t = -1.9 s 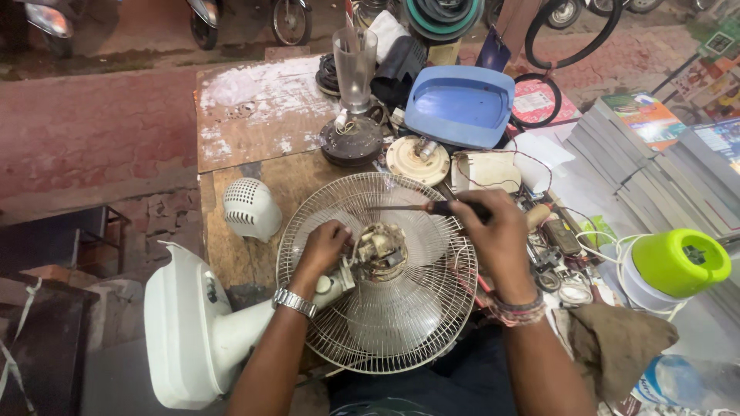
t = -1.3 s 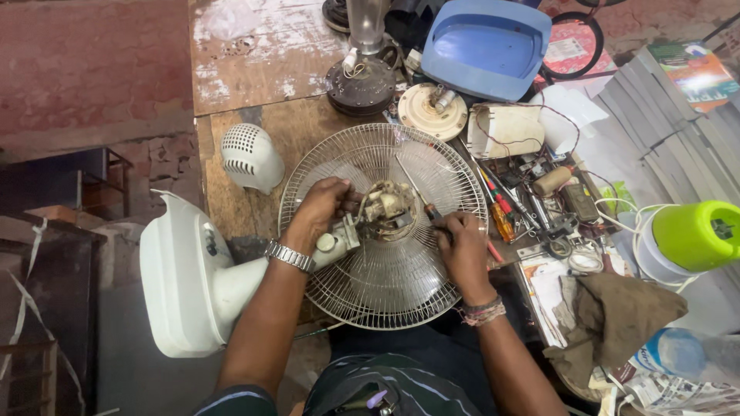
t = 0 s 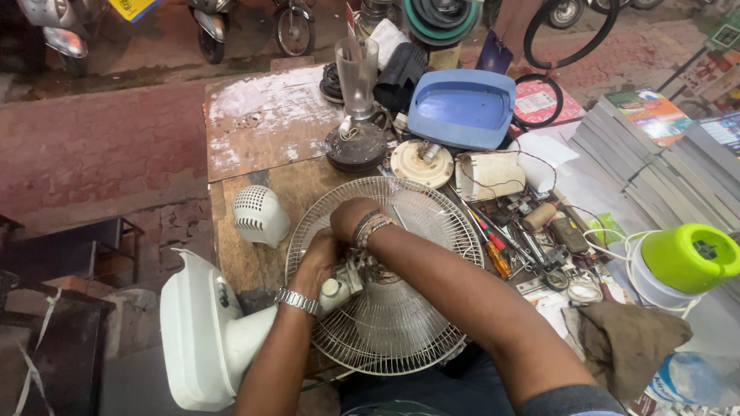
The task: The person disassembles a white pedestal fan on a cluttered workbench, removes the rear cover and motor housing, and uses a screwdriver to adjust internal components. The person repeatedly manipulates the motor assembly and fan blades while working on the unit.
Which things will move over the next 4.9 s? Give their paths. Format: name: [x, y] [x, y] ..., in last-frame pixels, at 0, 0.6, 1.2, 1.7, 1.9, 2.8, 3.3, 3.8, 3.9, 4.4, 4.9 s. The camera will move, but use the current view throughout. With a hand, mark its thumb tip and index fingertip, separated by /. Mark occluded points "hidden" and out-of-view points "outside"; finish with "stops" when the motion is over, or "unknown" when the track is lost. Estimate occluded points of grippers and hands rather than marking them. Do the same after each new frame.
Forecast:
white pedestal fan: [356, 275] [359, 271] [359, 271] [359, 271] [359, 271] [364, 272] [367, 281] [373, 291] [373, 292] [372, 303] [372, 306]
black-handled screwdriver: [399, 220] [399, 220] [399, 220] [399, 220] [399, 220] [451, 199] [463, 214] [458, 246] [455, 241] [443, 245] [439, 239]
left hand: [343, 230]/[352, 234] [340, 217]/[344, 222] [464, 314]/[472, 300] [368, 216]/[367, 213] [376, 212]/[378, 220] [390, 223]/[393, 232] [387, 234]/[391, 240] [390, 254]/[405, 249] [388, 255]/[406, 246] [387, 271]/[407, 265] [387, 276]/[411, 270]
right hand: [338, 234]/[346, 228] [356, 198]/[354, 197] [479, 300]/[465, 292] [513, 260]/[507, 256] [510, 257]/[504, 250] [460, 204]/[474, 175] [479, 212]/[498, 185] [478, 250]/[497, 220] [471, 243]/[491, 212] [458, 243]/[469, 204] [445, 240]/[457, 192]

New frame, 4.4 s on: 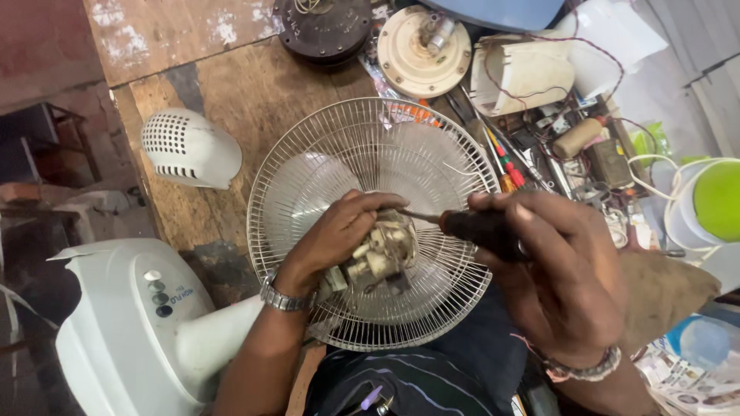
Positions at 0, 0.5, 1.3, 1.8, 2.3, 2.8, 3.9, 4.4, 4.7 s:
white pedestal fan: [353, 268] [352, 277] [354, 276] [352, 266] [353, 249] [351, 241] [352, 231] stops
black-handled screwdriver: [453, 223] [449, 211] [443, 225] [440, 229] [436, 201] [444, 182] [436, 185] [419, 190] [419, 186]
left hand: [372, 216]/[398, 205] [372, 228]/[403, 219] [372, 222]/[399, 222] [372, 214]/[395, 215] [378, 185]/[398, 189] [380, 170]/[398, 175] [379, 161]/[397, 167] stops
right hand: [482, 242]/[517, 204] [462, 241]/[499, 184] [436, 265]/[468, 203] [427, 288]/[462, 222] [462, 184]/[438, 165] [480, 139]/[467, 128] [459, 115]/[443, 131] [431, 132]/[420, 128] [426, 127]/[420, 123]

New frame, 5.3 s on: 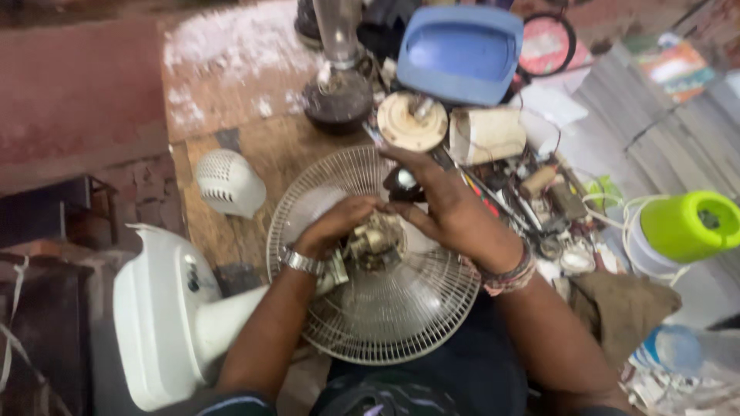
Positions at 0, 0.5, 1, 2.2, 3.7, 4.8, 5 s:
white pedestal fan: [349, 257] [338, 264] [342, 273] [342, 279] [355, 251] [351, 245] [351, 245]
black-handled screwdriver: [398, 187] [437, 193] [448, 202] [421, 196] [400, 186] [409, 185] [409, 188]
left hand: [374, 204]/[388, 211] [360, 220]/[376, 220] [355, 235]/[379, 226] [357, 241]/[382, 233] [377, 197]/[391, 208] [379, 193]/[393, 197] [378, 195]/[389, 200]
right hand: [393, 210]/[389, 152] [430, 204]/[463, 146] [444, 221]/[477, 162] [410, 213]/[406, 172] [407, 162]/[403, 181] [391, 175]/[408, 155] [393, 202]/[380, 184]

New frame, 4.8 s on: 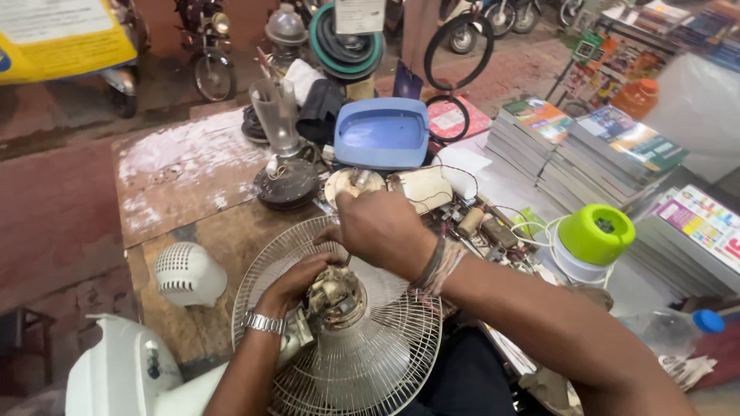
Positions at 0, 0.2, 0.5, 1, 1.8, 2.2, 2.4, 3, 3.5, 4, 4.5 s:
black-handled screwdriver: [351, 243] [351, 244] [344, 239] [350, 243] [350, 249] [344, 248] [343, 248] [351, 249] [367, 273] [374, 282] [374, 282]
right hand: [334, 236]/[345, 217] [337, 256]/[324, 244] [333, 244]/[333, 232] [333, 245]/[329, 215] [332, 241]/[343, 212] [333, 234]/[350, 224] [326, 252]/[310, 232] [360, 247]/[349, 235] [386, 302]/[378, 287] [354, 269]/[340, 267] [356, 269]/[347, 268]

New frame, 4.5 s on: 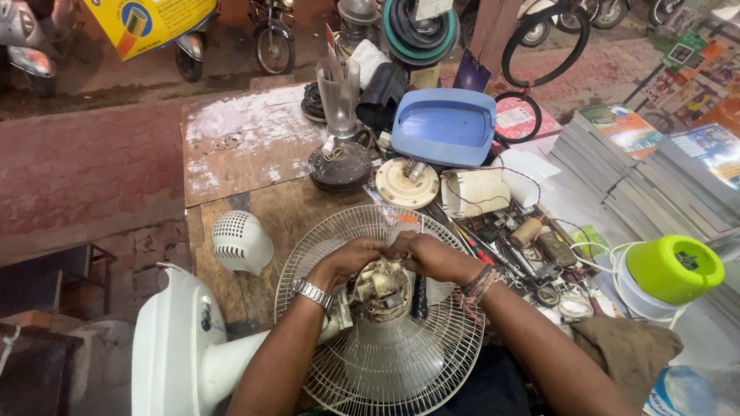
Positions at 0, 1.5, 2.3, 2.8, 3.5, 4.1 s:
left hand: [384, 255]/[393, 260] [362, 228]/[364, 222] [348, 235]/[353, 229] [347, 236]/[354, 230] [381, 292]/[369, 241] [377, 315]/[372, 255]
right hand: [402, 264]/[394, 260] [366, 236]/[362, 222] [492, 240]/[494, 236] [504, 271]/[509, 266] [405, 321]/[410, 291] [408, 337]/[408, 298]

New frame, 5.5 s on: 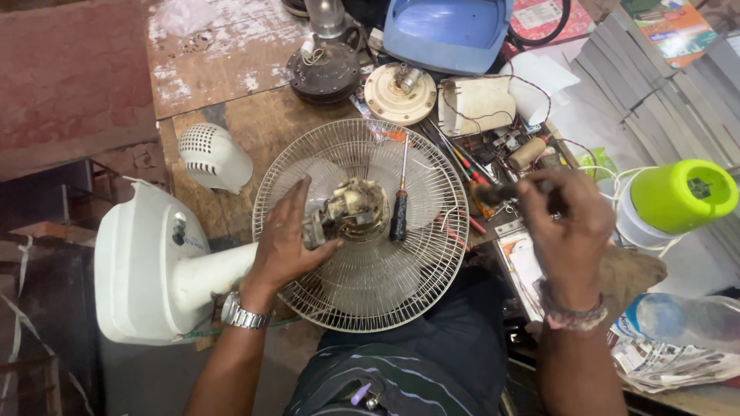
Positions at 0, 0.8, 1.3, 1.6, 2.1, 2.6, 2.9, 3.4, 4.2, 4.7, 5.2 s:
dark-handled paintbrush: [518, 192] [431, 121] [369, 125] [351, 136] [314, 135] [331, 145] [416, 142] [416, 132] [312, 107] [360, 210] [376, 319]
left hand: [342, 246]/[306, 176] [335, 239]/[305, 179] [334, 234]/[298, 174] [331, 230]/[294, 171] [316, 228]/[269, 169] [307, 226]/[257, 168] [306, 228]/[270, 168] [302, 224]/[272, 168] [301, 220]/[268, 168] [297, 225]/[253, 169] [298, 224]/[271, 173]
right hand: [513, 187]/[523, 181] [383, 148]/[388, 139] [349, 129]/[350, 124] [332, 150]/[337, 144] [305, 139]/[308, 133] [336, 130]/[339, 122] [406, 136]/[408, 132] [389, 136]/[395, 133] [305, 128]/[311, 120] [347, 222]/[344, 205] [363, 310]/[356, 302]

